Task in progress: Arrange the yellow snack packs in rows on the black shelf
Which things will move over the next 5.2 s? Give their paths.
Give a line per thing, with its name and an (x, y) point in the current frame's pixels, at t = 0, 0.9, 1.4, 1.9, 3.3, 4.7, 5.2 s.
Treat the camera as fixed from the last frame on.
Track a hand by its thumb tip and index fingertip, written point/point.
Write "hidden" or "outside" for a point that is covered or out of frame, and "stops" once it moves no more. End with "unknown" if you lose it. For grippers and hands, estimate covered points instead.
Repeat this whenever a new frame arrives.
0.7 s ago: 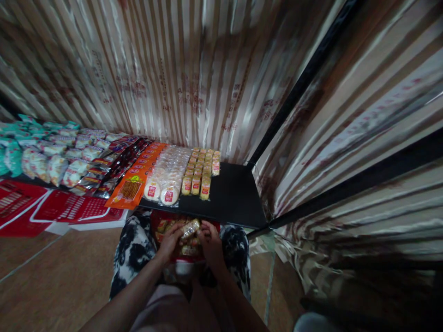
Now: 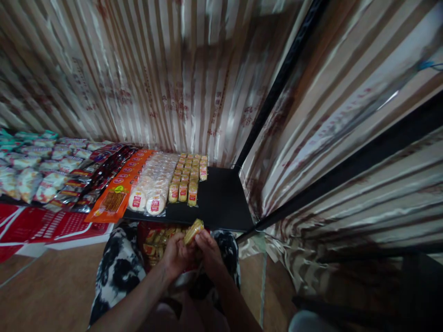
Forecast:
yellow snack pack: (194, 231) (212, 208) (207, 198) (206, 198) (203, 177) stops
left hand: (188, 235)/(194, 234) (207, 215)/(208, 212) (211, 209)/(208, 204) (211, 201)/(213, 199) (207, 185)/(207, 181) (177, 250)/(183, 248) unknown
right hand: (196, 235)/(191, 230) (216, 212)/(216, 204) (218, 198)/(215, 195) (214, 198)/(212, 195) (207, 180)/(207, 182) (184, 236)/(180, 233) (168, 249)/(162, 240)

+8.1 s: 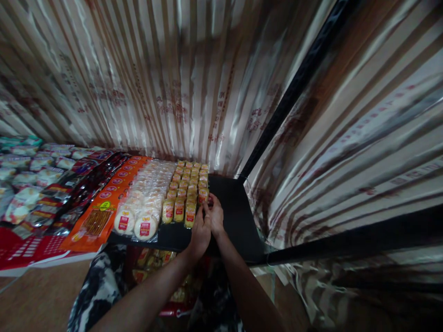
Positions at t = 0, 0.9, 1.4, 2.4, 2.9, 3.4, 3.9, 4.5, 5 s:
yellow snack pack: hidden hidden hidden hidden (160, 267) (168, 271) (183, 264) (197, 256) (204, 251)
left hand: (208, 215)/(205, 205) (209, 219)/(205, 207) (196, 281)/(194, 253) unknown
right hand: (205, 201)/(207, 194) (205, 206)/(205, 196) (196, 251)/(190, 238) (168, 280)/(161, 265) (169, 274)/(167, 260) (178, 273)/(179, 260) (192, 262)/(194, 248) (207, 256)/(209, 239) (215, 255)/(213, 242)

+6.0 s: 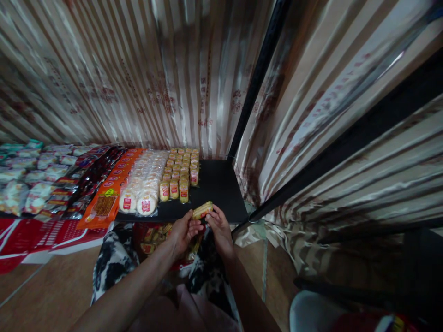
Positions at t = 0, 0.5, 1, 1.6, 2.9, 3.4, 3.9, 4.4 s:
yellow snack pack: (203, 210) (206, 211) (200, 189) (194, 182) stops
left hand: (191, 212)/(196, 217) (196, 215)/(204, 218) (199, 217)/(204, 208) (192, 213)/(198, 200) (184, 246)/(189, 240) (166, 237)/(169, 232) (169, 241)/(173, 232) (166, 248)/(171, 238)
right hand: (208, 215)/(212, 205) (208, 213)/(211, 205) (201, 193)/(203, 187) (196, 185)/(199, 178) (190, 215)/(188, 211) (174, 234)/(170, 226) (174, 231)/(174, 227) (172, 238)/(171, 234)

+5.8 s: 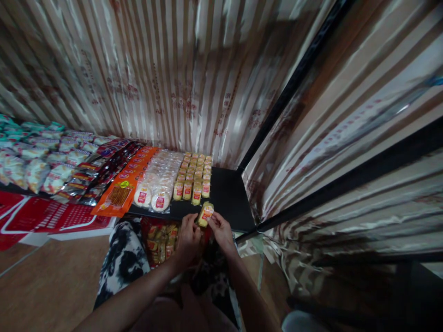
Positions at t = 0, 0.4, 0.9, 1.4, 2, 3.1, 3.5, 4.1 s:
yellow snack pack: (206, 214) (209, 200) (207, 196) stops
left hand: (196, 227)/(198, 215) (205, 223)/(210, 209) (204, 217)/(207, 203) (201, 215)/(206, 202) (202, 215)/(207, 202) (178, 246)/(180, 243) (179, 244)/(183, 240) (178, 246)/(180, 237)
right hand: (207, 217)/(207, 212) (213, 202)/(213, 197) (212, 196)/(211, 193) (210, 196)/(210, 191) (208, 196)/(210, 189) (178, 244)/(177, 235) (183, 239)/(181, 230) (184, 238)/(182, 235)

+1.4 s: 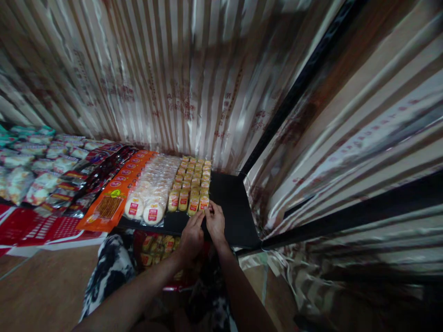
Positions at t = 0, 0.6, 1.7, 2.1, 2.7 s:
left hand: (198, 230)/(204, 214) (199, 229)/(204, 214) (173, 262)/(176, 257) (174, 259)/(179, 254) (173, 264)/(175, 253)
right hand: (207, 207)/(208, 201) (206, 208)/(208, 199) (173, 260)/(172, 249) (178, 254)/(177, 243) (179, 255)/(178, 250)

